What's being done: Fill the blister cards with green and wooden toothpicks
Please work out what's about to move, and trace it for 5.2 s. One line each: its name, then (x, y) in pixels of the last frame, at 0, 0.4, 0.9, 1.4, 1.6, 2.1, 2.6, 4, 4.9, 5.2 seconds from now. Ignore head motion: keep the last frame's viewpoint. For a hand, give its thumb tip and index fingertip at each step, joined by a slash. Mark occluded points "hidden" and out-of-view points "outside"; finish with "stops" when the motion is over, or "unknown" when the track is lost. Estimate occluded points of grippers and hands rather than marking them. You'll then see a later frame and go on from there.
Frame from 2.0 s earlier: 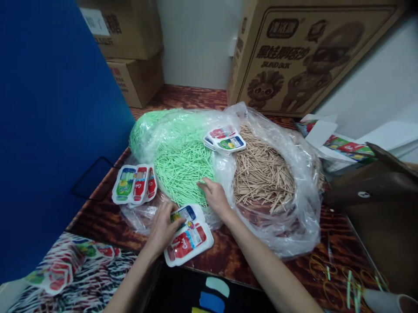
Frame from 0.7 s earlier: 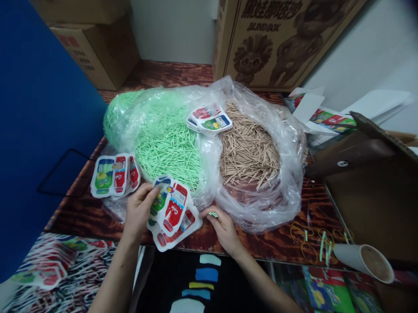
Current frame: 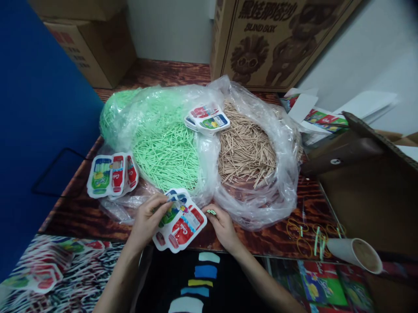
soda-print blister card: (182, 222) (182, 232) (185, 231) (202, 230) (204, 228) (203, 212) (203, 222) (211, 212) (211, 214) (214, 216)
bunch of green toothpicks: (211, 212) (211, 212) (213, 208) (217, 180) (213, 184) (198, 196) hidden hidden hidden hidden
left hand: (170, 205)/(171, 208) (173, 211)/(173, 217) (176, 209)/(178, 215) (193, 204)/(195, 213) (194, 203)/(196, 212) (190, 197)/(196, 197) (208, 221)/(206, 220) (214, 207)/(212, 209) (214, 210)/(209, 215) (215, 212)/(210, 217)
right hand: (206, 213)/(200, 216) (206, 212)/(200, 216) (207, 209)/(201, 213) (217, 171)/(213, 174) (212, 175)/(209, 178) (203, 198)/(199, 180) (208, 208)/(198, 209) (231, 169)/(229, 170) (244, 147)/(246, 151) (250, 148)/(250, 154)

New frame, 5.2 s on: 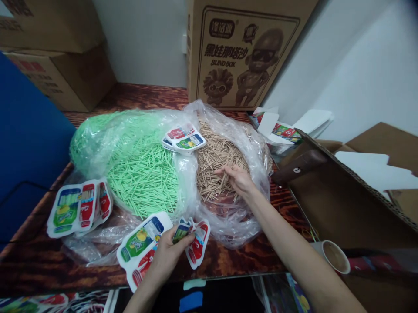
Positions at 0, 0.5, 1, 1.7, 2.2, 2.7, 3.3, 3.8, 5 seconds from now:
soda-print blister card: (193, 239) (194, 241) (194, 242) (187, 239) (182, 234) (179, 231) (184, 235) (190, 235) (162, 229)
bunch of wooden toothpicks: (224, 179) (218, 199) (216, 205) (215, 206) (215, 207) (217, 201) (215, 182) (205, 198) hidden
left hand: (194, 235)/(189, 241) (195, 236)/(192, 239) (195, 239)/(193, 241) (192, 230)/(186, 237) (182, 226)/(180, 232) (179, 225)/(175, 233) (182, 230)/(182, 229) (187, 228)/(188, 230) (148, 227)/(148, 224)
right hand: (223, 165)/(224, 170) (219, 197)/(217, 200) (214, 205)/(212, 205) (213, 207)/(208, 209) (212, 208)/(208, 209) (216, 200)/(214, 200) (211, 181)/(216, 185) (205, 183)/(203, 186) (190, 221)/(182, 209)

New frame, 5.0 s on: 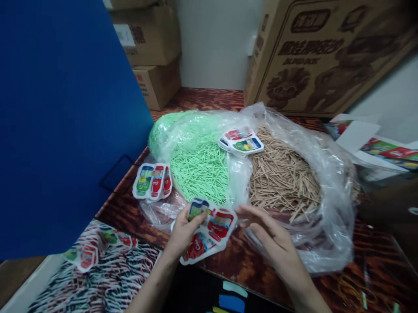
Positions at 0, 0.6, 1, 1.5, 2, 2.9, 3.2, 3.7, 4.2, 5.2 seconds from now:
soda-print blister card: (212, 220) (147, 176) stops
soda-print blister card: (198, 243) (198, 243) (198, 243) (198, 243) (198, 243) (198, 243) (198, 243) (198, 243) (204, 235) (196, 231)
bunch of green toothpicks: hidden hidden hidden hidden (219, 186) (212, 175) (218, 169) (224, 227) (239, 234) (240, 232)
left hand: (204, 213)/(202, 211) (148, 173)/(137, 163) (143, 179)/(129, 167) (153, 191)/(145, 177) (202, 176)/(202, 172) (211, 163)/(215, 164) (195, 167)/(194, 161) (223, 206)/(226, 190) (197, 218)/(199, 210) (190, 216)/(188, 201)
right hand: (250, 222)/(240, 208) (215, 198)/(210, 203) (207, 198)/(207, 198) (207, 192)/(205, 194) (215, 173)/(215, 182) (206, 175)/(210, 178) (213, 159)/(216, 163) (213, 221)/(215, 223) (231, 230)/(227, 233) (233, 229)/(227, 232)

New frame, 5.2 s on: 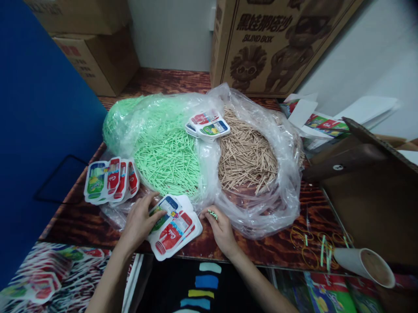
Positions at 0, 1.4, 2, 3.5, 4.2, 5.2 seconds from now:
soda-print blister card: (170, 225) (188, 228) (207, 230) (217, 218) (222, 225) (214, 219)
bunch of green toothpicks: (214, 215) (214, 212) (213, 190) hidden hidden hidden
left hand: (164, 210)/(160, 196) (177, 210)/(180, 212) (196, 208)/(200, 212) (205, 208)/(207, 209) (224, 229)/(222, 224) (219, 212)/(217, 216)
right hand: (207, 213)/(202, 218) (210, 211)/(206, 214) (208, 185)/(200, 192) (227, 212)/(216, 203) (227, 214)/(223, 205) (236, 180)/(229, 178)

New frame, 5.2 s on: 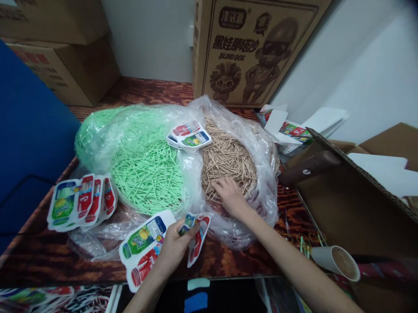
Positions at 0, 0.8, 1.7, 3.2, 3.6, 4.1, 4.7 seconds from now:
soda-print blister card: (196, 235) (195, 238) (205, 210) (182, 224) (185, 229) (196, 234) (200, 227)
bunch of wooden toothpicks: hidden (222, 171) (221, 231) (221, 216) (221, 215) (230, 205) (229, 203)
left hand: (201, 226)/(199, 230) (201, 229)/(199, 234) (209, 210)/(206, 214) (192, 219)/(191, 216) (193, 222)/(192, 221) (200, 226)/(199, 232) (200, 220)/(201, 224)
right hand: (219, 190)/(212, 188) (220, 170)/(221, 176) (211, 230)/(210, 230) (217, 216)/(209, 215) (216, 217)/(208, 216) (222, 203)/(215, 204) (221, 202)/(213, 204)

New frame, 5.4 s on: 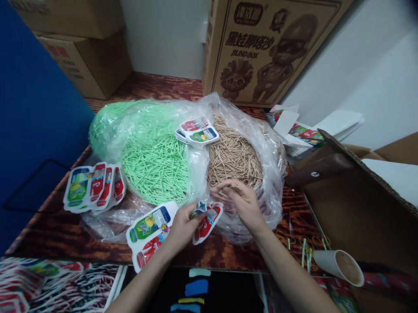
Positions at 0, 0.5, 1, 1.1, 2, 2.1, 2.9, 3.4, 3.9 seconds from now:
soda-print blister card: (206, 219) (205, 218) (207, 219) (207, 220) (208, 219) (210, 218) (142, 211) (84, 184) (79, 186)
bunch of wooden toothpicks: (230, 190) (227, 187) (230, 194) (230, 194) (220, 199) (217, 209) hidden hidden hidden
left hand: (207, 211)/(206, 217) (206, 210)/(205, 216) (208, 211)/(207, 216) (209, 212)/(208, 216) (208, 212)/(209, 214) (209, 211)/(209, 211) (132, 207)/(131, 204) (81, 180)/(65, 170) (81, 197)/(76, 187)
right hand: (223, 186)/(220, 187) (220, 187)/(215, 188) (224, 191)/(217, 193) (224, 192)/(218, 193) (221, 189)/(218, 192) (216, 198)/(212, 197) (206, 206)/(200, 201) (182, 189)/(178, 194) (176, 191)/(178, 186)

